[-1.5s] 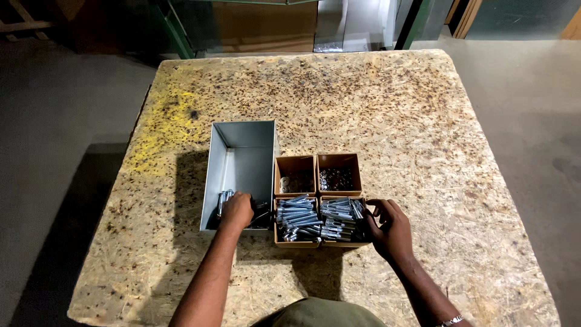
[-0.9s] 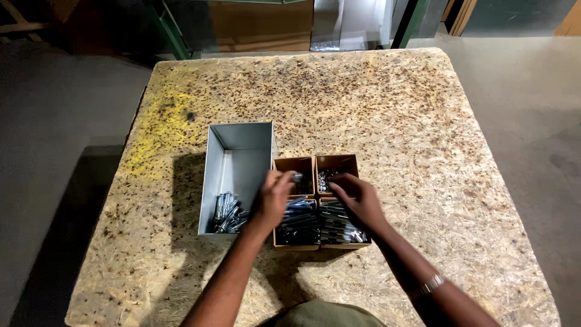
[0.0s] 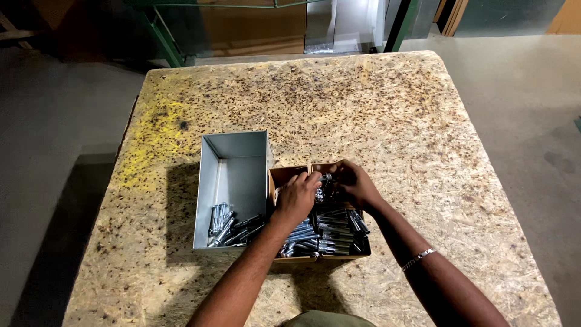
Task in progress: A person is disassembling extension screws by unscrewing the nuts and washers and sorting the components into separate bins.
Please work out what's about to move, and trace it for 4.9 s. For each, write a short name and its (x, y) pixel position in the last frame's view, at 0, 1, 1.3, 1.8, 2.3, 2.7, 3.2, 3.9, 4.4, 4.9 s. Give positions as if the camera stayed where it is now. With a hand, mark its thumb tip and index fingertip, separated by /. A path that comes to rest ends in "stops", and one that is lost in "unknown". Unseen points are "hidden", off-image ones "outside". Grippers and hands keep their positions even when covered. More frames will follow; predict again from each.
steel expansion screw: (323, 178) (318, 175) (314, 176) (286, 192) (354, 206) (354, 227) (356, 223) hidden hidden hidden
left hand: (320, 183)/(317, 180) (315, 182)/(314, 177) (310, 184)/(311, 179) (285, 190)/(283, 184) (290, 231)/(291, 227) (241, 213)/(239, 206) (248, 221)/(248, 217) (314, 183)/(310, 181) stops
right hand: (330, 178)/(327, 174) (322, 174)/(322, 169) (313, 177)/(312, 170) (288, 187)/(293, 182) (359, 214)/(364, 211) (358, 242)/(358, 234) (365, 237)/(365, 225) (322, 172)/(324, 181) (328, 170)/(328, 177) (334, 183)/(333, 168)

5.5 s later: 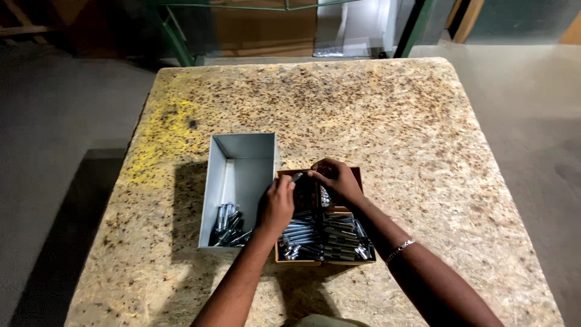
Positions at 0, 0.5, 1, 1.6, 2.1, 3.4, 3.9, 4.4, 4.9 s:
steel expansion screw: (297, 177) (302, 193) (361, 228) (361, 228) (361, 228) hidden hidden hidden hidden
steel expansion screw: hidden hidden hidden hidden (254, 216) (320, 186) (329, 181) (331, 179) (313, 180)
left hand: (292, 184)/(293, 185) (283, 203)/(281, 201) (294, 227)/(296, 227) (248, 225)/(250, 220) (254, 227)/(257, 227) (314, 193)/(316, 178) (319, 188)/(319, 183) (323, 188)/(321, 183) (309, 186)/(311, 184)
right hand: (307, 174)/(310, 170) (315, 192)/(314, 189) (365, 245)/(366, 235) (363, 241)/(365, 227) (367, 238)/(367, 229) (330, 184)/(331, 186) (339, 172)/(338, 174) (344, 184)/(338, 172) (322, 174)/(321, 172)

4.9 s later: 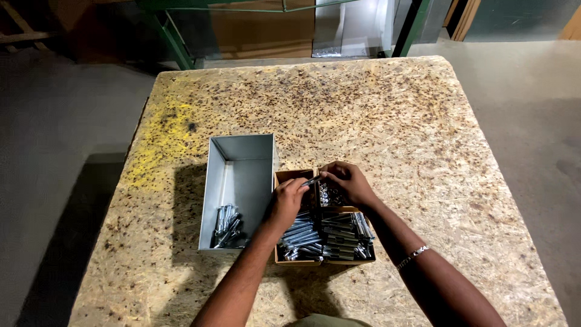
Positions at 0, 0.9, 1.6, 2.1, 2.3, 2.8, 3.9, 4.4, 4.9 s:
steel expansion screw: (312, 181) (306, 208) (365, 235) (362, 226) (362, 226) (362, 226) hidden hidden hidden
left hand: (308, 186)/(310, 184) (295, 218)/(299, 211) (283, 226)/(277, 211) (249, 215)/(241, 204) (243, 217)/(243, 206) (234, 219)/(225, 206) (319, 187)/(318, 177) (322, 187)/(320, 181) (321, 186)/(320, 181)
right hand: (320, 175)/(320, 173) (315, 206)/(314, 206) (371, 251)/(375, 246) (354, 257)/(352, 249) (350, 258)/(350, 247) (352, 259)/(355, 240) (339, 173)/(339, 179) (344, 168)/(341, 168) (344, 170)/(340, 172)

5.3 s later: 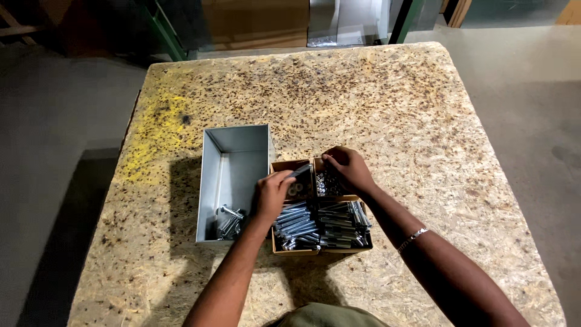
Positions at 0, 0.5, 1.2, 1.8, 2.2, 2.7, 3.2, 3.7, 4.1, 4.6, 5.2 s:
steel expansion screw: (300, 171) (293, 187) (357, 200) (360, 215) (361, 217) (361, 217) (361, 217) hidden hidden hidden hidden
steel expansion screw: (231, 212) (231, 212) (231, 212) (231, 212) (231, 212) (231, 212) (231, 212) (232, 212) (273, 190) (322, 176) (324, 172)
left hand: (296, 179)/(296, 174) (284, 198)/(283, 190) (278, 214)/(283, 210) (278, 217)/(286, 210) (314, 236)/(298, 207) (314, 237)/(303, 209) (260, 215)/(252, 200) (230, 219)/(235, 211) (273, 191)/(271, 188) (321, 177)/(317, 168) (323, 175)/(321, 179)
right hand: (319, 160)/(320, 157) (306, 182)/(304, 180) (365, 206)/(369, 198) (364, 222)/(369, 215) (369, 234)/(374, 234) (355, 244)/(352, 240) (351, 242)/(354, 230) (357, 239)/(356, 230) (343, 192)/(343, 184) (333, 164)/(332, 169) (336, 160)/(334, 166)

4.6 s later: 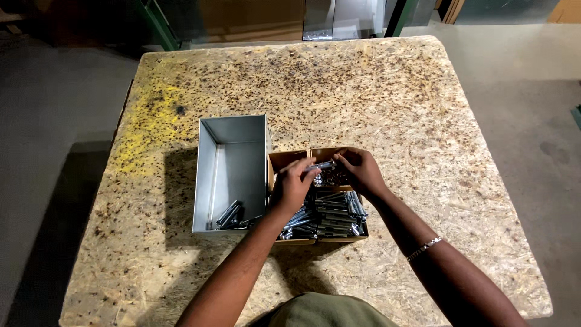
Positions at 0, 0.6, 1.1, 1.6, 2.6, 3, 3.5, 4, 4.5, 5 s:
steel expansion screw: (321, 166) (325, 162) (318, 163) (275, 171) (355, 206) hidden hidden hidden hidden hidden
steel expansion screw: hidden hidden hidden hidden hidden hidden (233, 205) (231, 188) (296, 166) (310, 167)
left hand: (320, 168)/(315, 159) (322, 166)/(319, 170) (314, 166)/(313, 170) (274, 173)/(276, 176) (279, 205)/(285, 200) (256, 192)/(258, 185) (231, 211)/(229, 205) (237, 195)/(234, 189) (296, 163)/(291, 163) (309, 170)/(306, 161)
right hand: (331, 156)/(330, 160) (335, 151)/(332, 158) (324, 157)/(322, 152) (288, 168)/(282, 163) (354, 195)/(350, 189) (344, 208)/(339, 202) (341, 206)/(337, 199) (340, 202)/(336, 192) (313, 157)/(314, 164) (322, 156)/(324, 163)

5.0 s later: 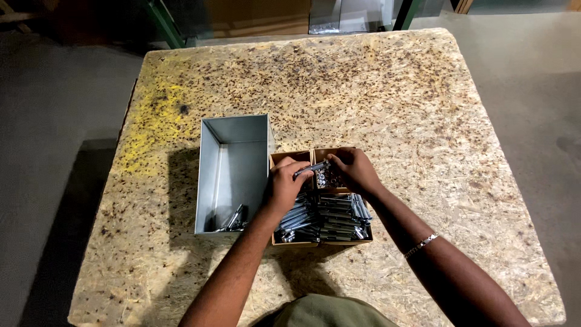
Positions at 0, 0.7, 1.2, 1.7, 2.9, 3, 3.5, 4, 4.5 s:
steel expansion screw: (313, 168) (321, 165) (309, 169) (282, 174) (357, 209) hidden hidden hidden hidden
steel expansion screw: hidden hidden hidden hidden hidden hidden hidden (239, 184) (310, 170)
left hand: (312, 171)/(309, 162) (317, 166)/(315, 163) (307, 173)/(305, 170) (277, 182)/(276, 178) (278, 217)/(288, 212) (273, 213)/(280, 208) (237, 211)/(237, 202) (237, 181)/(230, 179) (307, 175)/(302, 169)
right hand: (326, 157)/(327, 164) (337, 150)/(338, 146) (322, 159)/(320, 160) (291, 164)/(298, 164) (356, 213)/(356, 204) (354, 221)/(351, 212) (347, 217)/(346, 212) (337, 204)/(336, 193) (327, 152)/(327, 164)

